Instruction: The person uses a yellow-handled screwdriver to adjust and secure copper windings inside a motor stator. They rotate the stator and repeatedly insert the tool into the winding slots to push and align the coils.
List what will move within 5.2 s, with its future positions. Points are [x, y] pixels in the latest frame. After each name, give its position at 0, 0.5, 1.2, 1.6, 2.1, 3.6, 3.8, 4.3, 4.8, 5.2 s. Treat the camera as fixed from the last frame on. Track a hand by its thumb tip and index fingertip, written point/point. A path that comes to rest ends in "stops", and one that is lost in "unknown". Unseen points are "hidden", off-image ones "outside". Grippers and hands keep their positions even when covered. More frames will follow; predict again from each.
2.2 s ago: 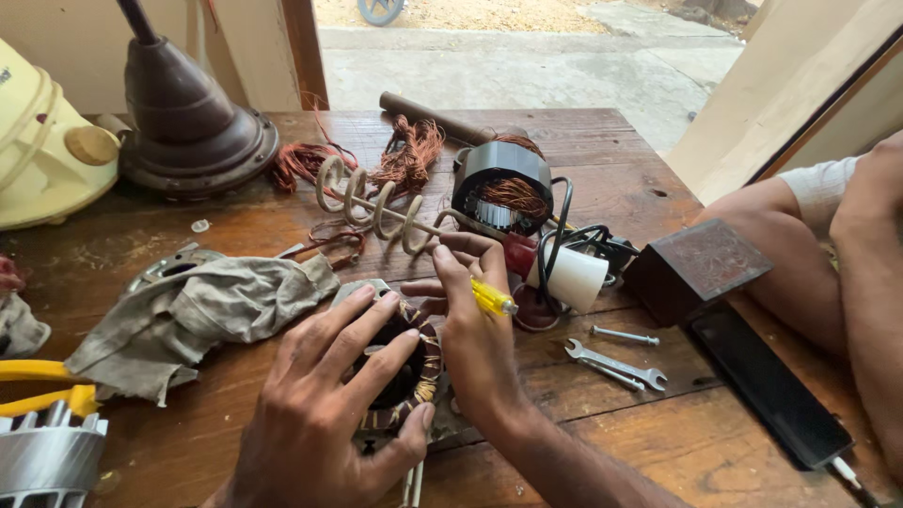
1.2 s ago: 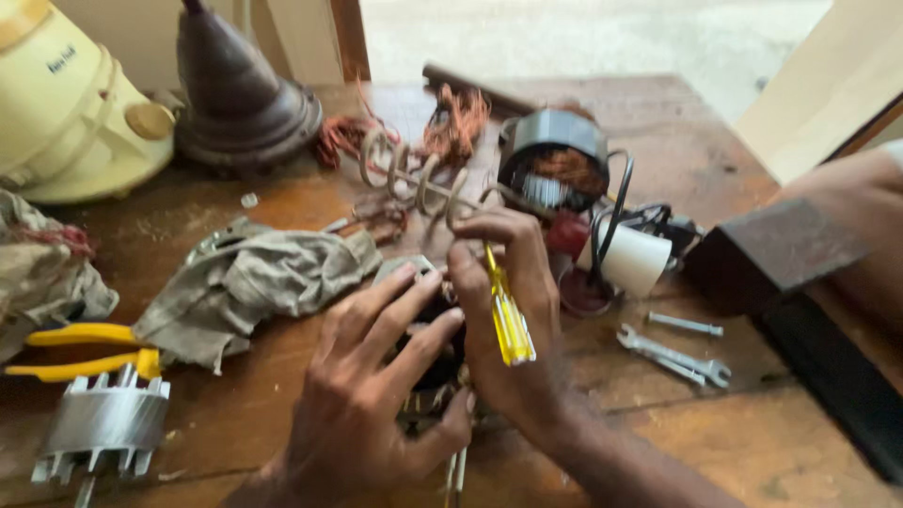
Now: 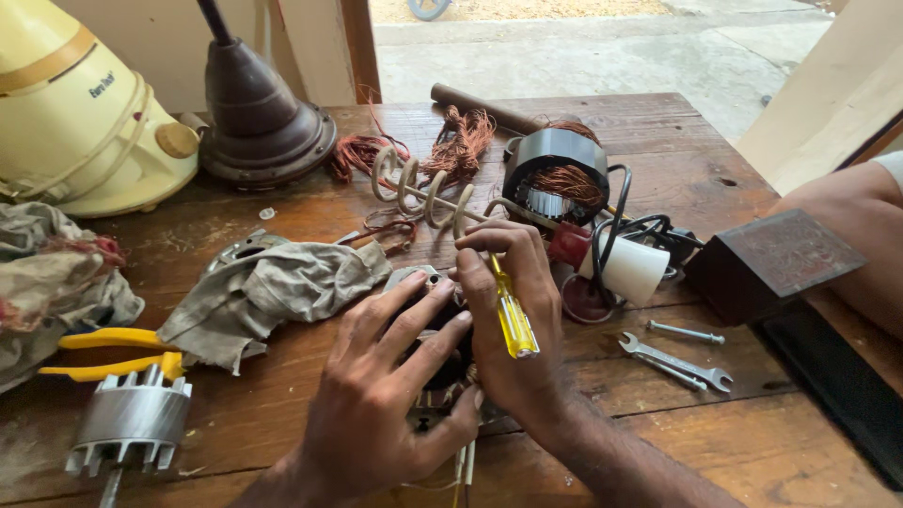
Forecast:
yellow-handled screwdriver: [509, 308] [509, 303] [603, 269] [573, 229] [524, 215] [516, 251] [515, 252] [517, 267] stops
left hand: [471, 395]/[458, 315] [473, 395]/[462, 341] [469, 387]/[427, 287] [476, 388]/[413, 259] [479, 403]/[423, 269] [476, 399]/[419, 272] [476, 399]/[419, 273] [476, 400]/[421, 275] [475, 400]/[427, 276] [476, 401]/[420, 265]
right hand: [468, 258]/[473, 241] [468, 257]/[472, 242] [578, 204]/[523, 235] [540, 189]/[531, 190] [479, 234]/[482, 210] [466, 248]/[491, 241] [461, 250]/[477, 253] [462, 251]/[489, 259] [464, 251]/[480, 256] [468, 249]/[490, 240]

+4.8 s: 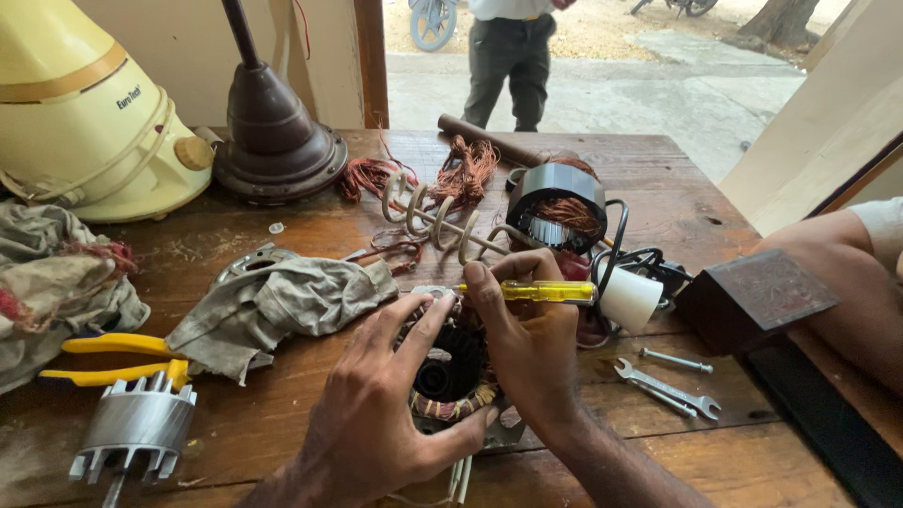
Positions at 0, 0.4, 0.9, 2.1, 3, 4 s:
left hand: [481, 417]/[439, 295] [482, 418]/[435, 283] [483, 416]/[423, 280] [484, 418]/[444, 293] [481, 420]/[439, 290] [481, 417]/[438, 298]
right hand: [476, 272]/[490, 278] [480, 271]/[500, 264] [481, 272]/[507, 256] [478, 271]/[502, 259] [476, 273]/[500, 261] [477, 276]/[498, 266]

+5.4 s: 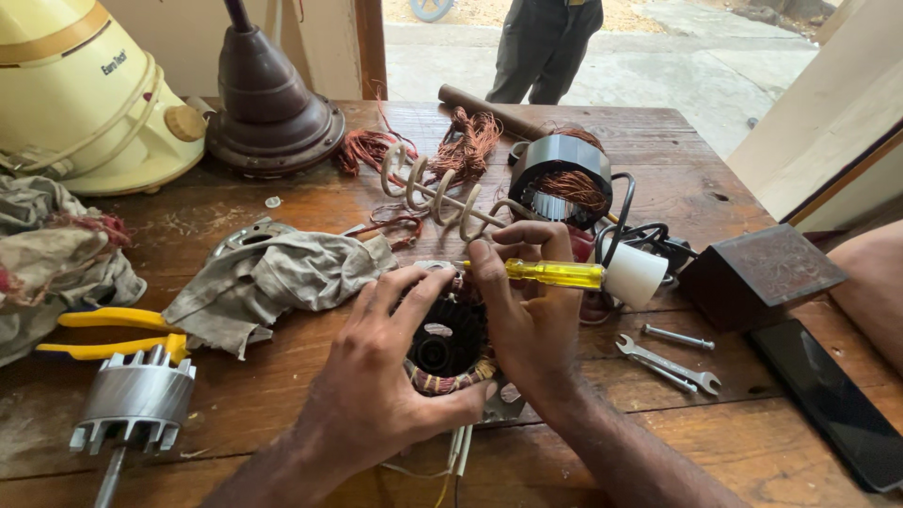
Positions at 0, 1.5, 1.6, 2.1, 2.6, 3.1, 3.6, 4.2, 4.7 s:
yellow-handled screwdriver: [536, 271] [534, 281] [534, 281] [530, 281] [529, 279] [527, 272] [527, 280] [553, 289] [541, 284]
left hand: [487, 396]/[441, 273] [483, 394]/[410, 229] [490, 394]/[410, 229] [483, 397]/[420, 240] [488, 394]/[425, 245] [488, 393]/[433, 249] [447, 327]/[426, 271] [402, 289]/[413, 277] [407, 289]/[414, 284]
right hand: [480, 248]/[504, 236] [478, 261]/[501, 249] [475, 261]/[497, 248] [472, 263]/[488, 254] [471, 262]/[484, 255] [468, 257]/[483, 253] [472, 260]/[492, 229] [504, 240]/[545, 223] [490, 239]/[498, 228]

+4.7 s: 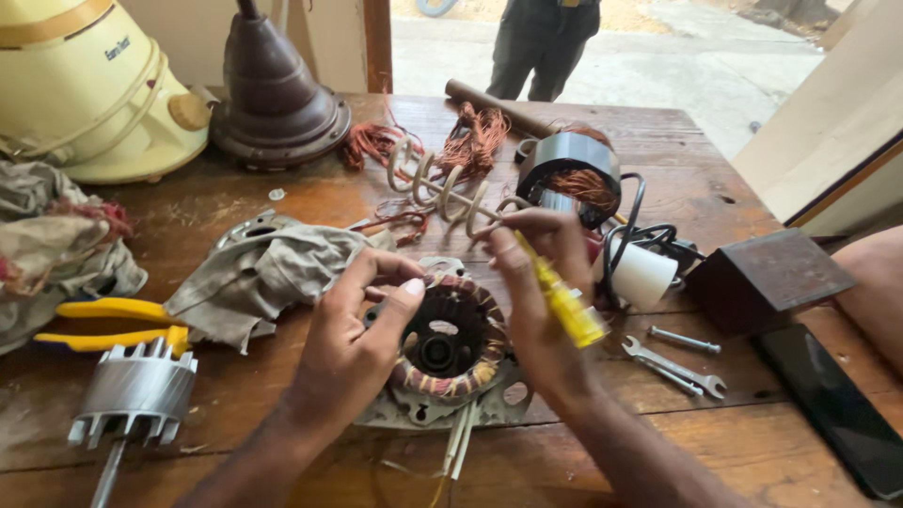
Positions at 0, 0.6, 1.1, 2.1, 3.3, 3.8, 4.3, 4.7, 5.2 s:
yellow-handled screwdriver: [552, 284] [545, 296] [548, 296] [541, 304] [539, 290] [561, 260] [569, 266] [577, 281] [541, 337]
copper-wound stator on metal mounting plate: [444, 339] [443, 339] [443, 342] [441, 322] [443, 314] [442, 319] [438, 311] [445, 314] [437, 316]
left hand: [416, 286]/[422, 280] [409, 287]/[404, 290] [405, 283]/[391, 294] [478, 348]/[434, 276] [453, 359]/[447, 303] [442, 364]/[444, 300] [446, 349]/[431, 269] [454, 358]/[441, 274] [447, 358]/[435, 279]
right hand: [501, 236]/[509, 226] [500, 242]/[500, 241] [504, 239]/[505, 240] [503, 242]/[503, 245] [490, 235]/[502, 226] [494, 260]/[485, 254] [521, 261]/[509, 235] [518, 264]/[508, 236] [492, 303]/[478, 273]

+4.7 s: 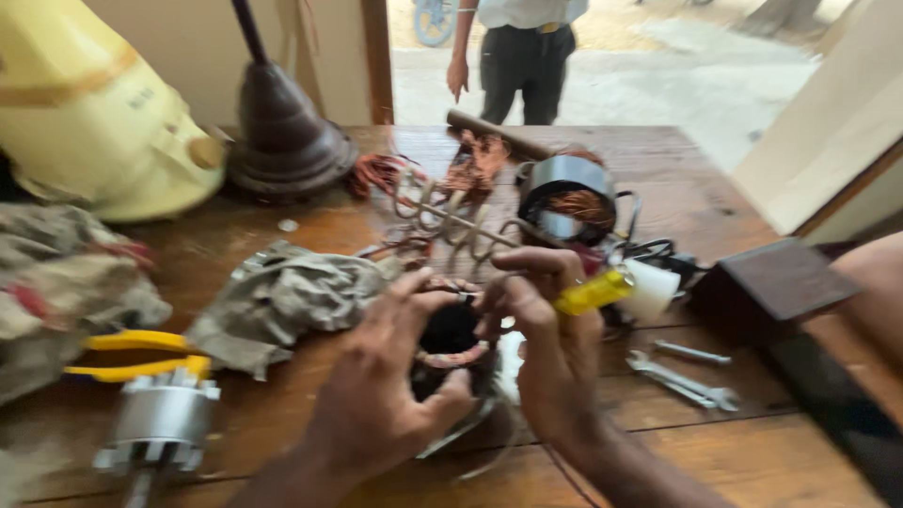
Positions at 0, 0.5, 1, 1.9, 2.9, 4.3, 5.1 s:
yellow-handled screwdriver: [576, 299] [543, 354] [560, 335] [539, 397] [519, 456] [504, 342] [503, 341]
copper-wound stator on metal mounting plate: [451, 336] [443, 338] [449, 336] [448, 331] [451, 334] [438, 342] [434, 340]
left hand: [461, 378]/[446, 297] [455, 378]/[441, 302] [492, 398]/[447, 286] [503, 407]/[449, 292] [481, 398]/[449, 292] [464, 381]/[445, 351] [467, 395]/[447, 375]
right hand: [519, 285]/[508, 259] [494, 323]/[480, 295] [512, 313]/[497, 340] [474, 377]/[475, 346] [473, 393]/[491, 383] [463, 307]/[455, 289] [460, 308]/[452, 290]

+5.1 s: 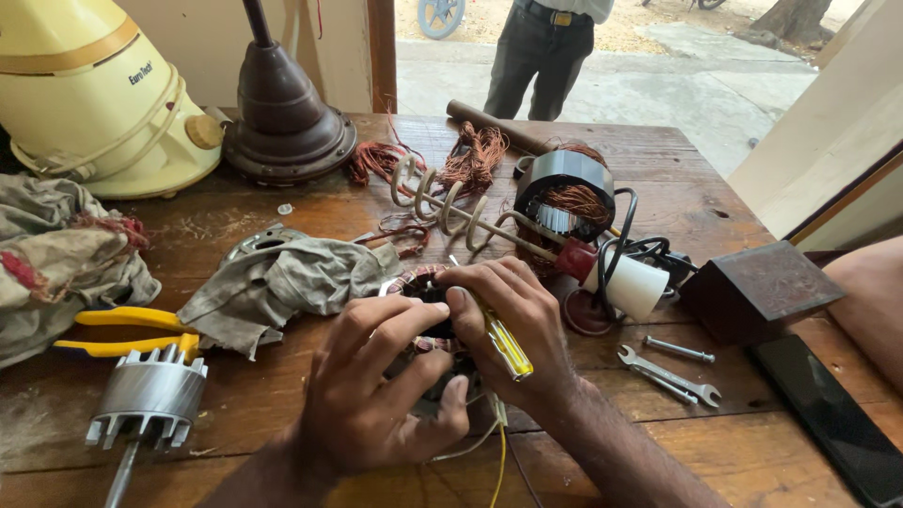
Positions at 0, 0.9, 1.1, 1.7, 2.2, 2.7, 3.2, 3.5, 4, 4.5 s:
left hand: [458, 379]/[439, 359] [452, 349]/[437, 347] [448, 342]/[433, 345] [437, 358]/[432, 345] [434, 353]/[432, 344] [430, 351]/[430, 345] [445, 347]/[434, 340] [451, 350]/[433, 343] [442, 350]/[436, 344] [418, 352]/[429, 354]

